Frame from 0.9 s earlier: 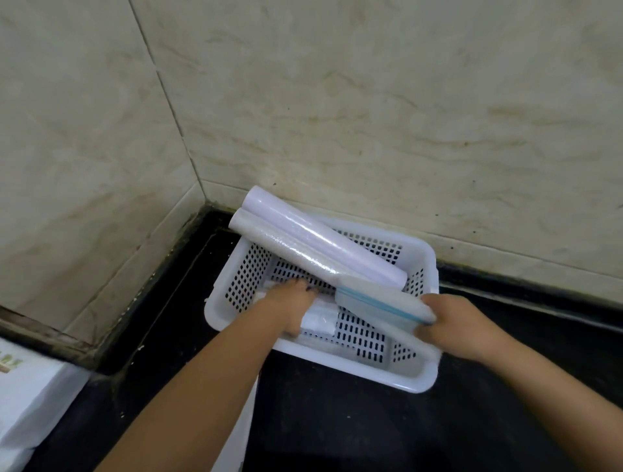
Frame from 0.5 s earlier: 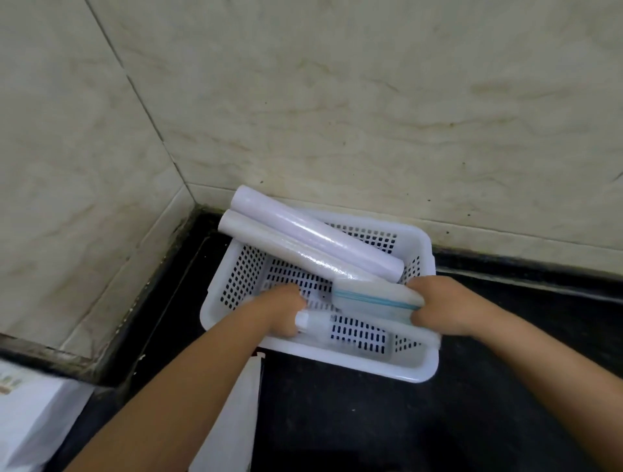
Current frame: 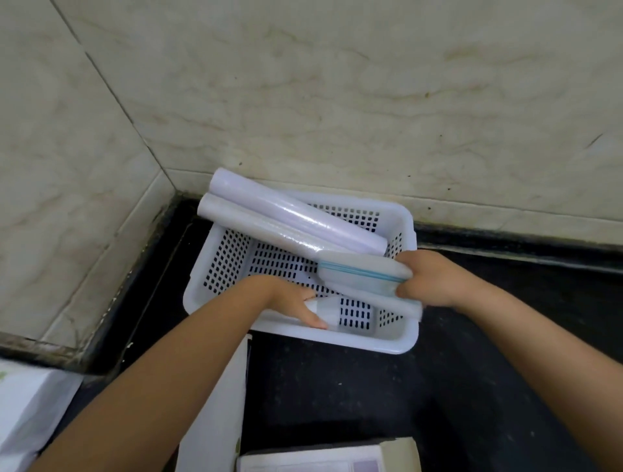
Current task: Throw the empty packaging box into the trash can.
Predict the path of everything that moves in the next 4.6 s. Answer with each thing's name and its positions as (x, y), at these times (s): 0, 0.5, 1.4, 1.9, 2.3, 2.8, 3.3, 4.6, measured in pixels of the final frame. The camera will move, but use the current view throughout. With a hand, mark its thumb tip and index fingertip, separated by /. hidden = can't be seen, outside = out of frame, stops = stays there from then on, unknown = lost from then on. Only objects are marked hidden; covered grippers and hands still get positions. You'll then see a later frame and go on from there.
clear zip bags with blue seal: (365, 279) (354, 285) (298, 299) (290, 299) (274, 304) (274, 304) hidden hidden
small white roll of plastic bags: (317, 310) (294, 281) hidden hidden hidden hidden hidden hidden
long printed cling film box: (218, 414) (218, 414) (218, 414) (218, 414) outside outside hidden hidden
white and lilac cardboard box: (329, 460) (329, 460) (329, 460) (329, 460) (317, 458) (403, 463) hidden hidden
left hand: (325, 326)/(313, 296) (276, 287)/(279, 278) (278, 305)/(292, 272) (264, 292)/(268, 273) (235, 466)/(183, 407) outside/(270, 447) unknown
right hand: (398, 291)/(393, 282) (382, 289)/(370, 283) (324, 303)/(310, 278) (333, 308)/(314, 273) outside/(313, 436) outside/(436, 451) unknown

